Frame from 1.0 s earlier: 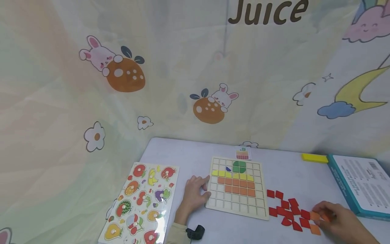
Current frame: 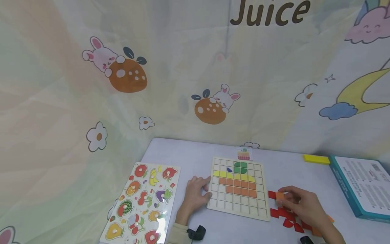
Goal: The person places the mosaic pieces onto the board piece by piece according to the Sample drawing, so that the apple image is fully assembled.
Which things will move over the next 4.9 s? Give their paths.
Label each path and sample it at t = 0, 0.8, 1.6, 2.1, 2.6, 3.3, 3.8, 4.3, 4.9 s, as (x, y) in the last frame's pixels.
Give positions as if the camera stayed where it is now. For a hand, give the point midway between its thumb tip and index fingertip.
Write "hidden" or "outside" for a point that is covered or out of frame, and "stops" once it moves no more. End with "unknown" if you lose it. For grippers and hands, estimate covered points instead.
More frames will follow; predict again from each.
orange square tile: (280, 197) (234, 183) (223, 188) stops
orange square tile: (316, 232) (316, 232) (316, 232) (316, 232) (316, 232) (316, 231) (317, 230) (317, 231) (271, 201)
right hand: (281, 197) (236, 185) (224, 188) (224, 189) (235, 188) (311, 224) (315, 234) (315, 235) (271, 201)

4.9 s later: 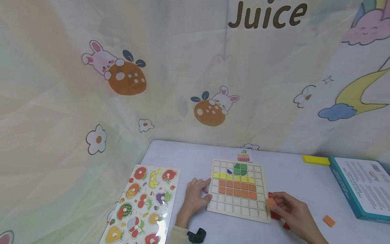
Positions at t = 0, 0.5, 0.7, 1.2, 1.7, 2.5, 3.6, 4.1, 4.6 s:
orange square tile: (271, 203) (234, 182) (228, 178) (217, 181) stops
right hand: (272, 202) (236, 183) (229, 179) (219, 182) (218, 182) (255, 181) unknown

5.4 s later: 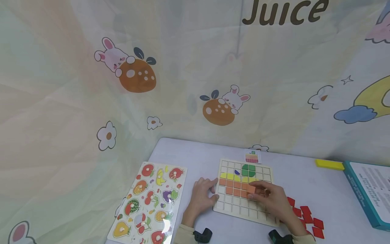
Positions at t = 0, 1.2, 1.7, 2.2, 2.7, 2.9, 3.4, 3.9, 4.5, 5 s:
orange square tile: (250, 189) (222, 188) stops
red square tile: (281, 200) (281, 200) (281, 200) (281, 200) (281, 199) (282, 199) (281, 191) (238, 196) (222, 197) (221, 197)
right hand: (251, 191) (223, 190) (224, 189) (272, 187) (283, 203) (283, 204) (282, 193) (239, 197) (223, 200) (231, 196)

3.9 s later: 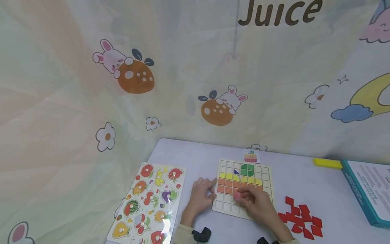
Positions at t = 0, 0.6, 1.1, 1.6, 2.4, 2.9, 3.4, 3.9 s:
red square tile: (237, 195) (221, 197) stops
red square tile: (289, 201) (289, 201) (289, 201) (289, 201) (287, 200) (268, 190) (241, 194) (228, 197)
right hand: (238, 197) (222, 200) (230, 196) (292, 195) (290, 202) (269, 188) (241, 195) (229, 200)

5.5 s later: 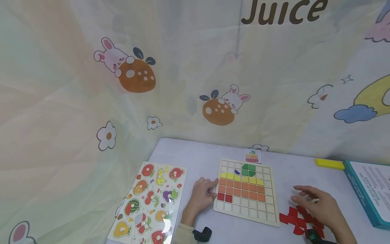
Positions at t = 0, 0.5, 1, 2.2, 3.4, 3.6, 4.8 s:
red square tile: hidden (301, 209) (301, 204) (238, 200) stops
red square tile: (293, 212) (293, 212) (293, 212) (293, 212) (292, 211) (291, 211) (290, 200)
right hand: (294, 194) (304, 214) (303, 204) (239, 203) (272, 197) (290, 209) (289, 199)

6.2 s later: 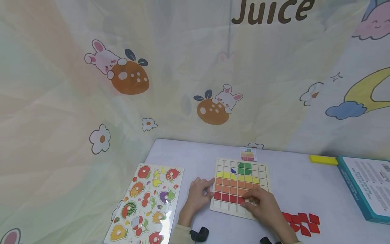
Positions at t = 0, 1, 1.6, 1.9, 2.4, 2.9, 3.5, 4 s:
red square tile: hidden (279, 215) (280, 202) (277, 196) (257, 200) (250, 203) stops
right hand: (244, 202) (282, 218) (285, 205) (280, 193) (259, 197) (251, 205) (252, 202) (288, 207)

